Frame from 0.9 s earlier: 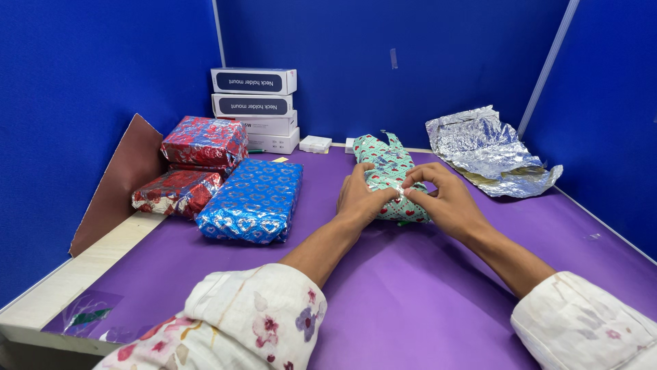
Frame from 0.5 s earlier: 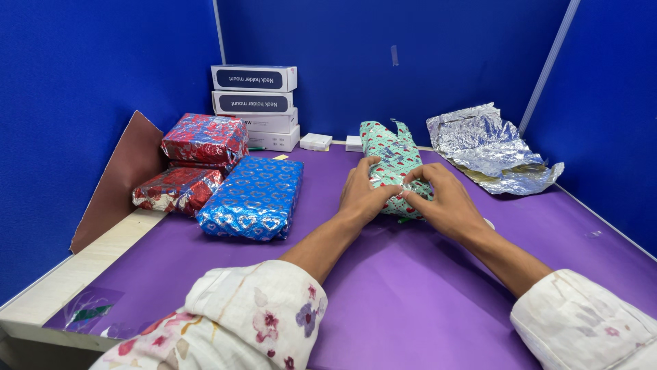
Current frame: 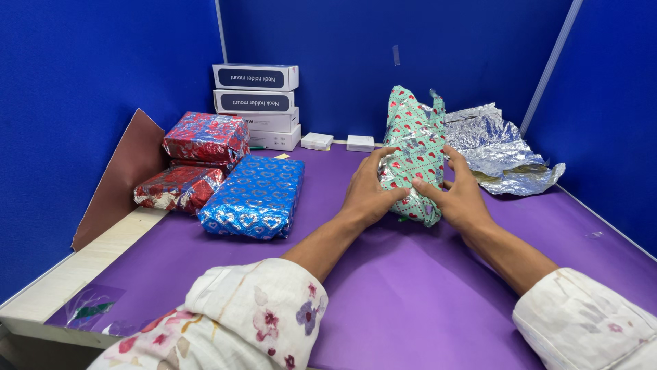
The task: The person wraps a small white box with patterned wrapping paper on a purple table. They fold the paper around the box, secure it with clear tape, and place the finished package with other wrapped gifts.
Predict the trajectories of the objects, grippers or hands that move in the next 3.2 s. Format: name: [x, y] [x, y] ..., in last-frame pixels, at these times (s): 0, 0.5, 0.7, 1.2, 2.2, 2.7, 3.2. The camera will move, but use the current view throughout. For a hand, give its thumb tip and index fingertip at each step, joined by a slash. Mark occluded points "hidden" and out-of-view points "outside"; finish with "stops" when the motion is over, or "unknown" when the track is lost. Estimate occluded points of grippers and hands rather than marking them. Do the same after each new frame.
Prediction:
box wrapped in green heart-patterned paper: [413, 156] [413, 141] [412, 105] [408, 140] [389, 174] [397, 175] [365, 166]
roll of clear tape: hidden hidden hidden hidden hidden [460, 216] [427, 183]
left hand: [408, 194]/[392, 148] [397, 183]/[379, 139] [392, 175]/[358, 131] [367, 171]/[349, 136] [368, 184]/[356, 145] [391, 167]/[404, 152] [385, 180]/[382, 170]
right hand: [416, 184]/[447, 147] [420, 180]/[435, 162] [415, 188]/[441, 140] [418, 172]/[436, 152] [432, 202]/[423, 184] [458, 233]/[453, 194] [428, 207]/[427, 154]

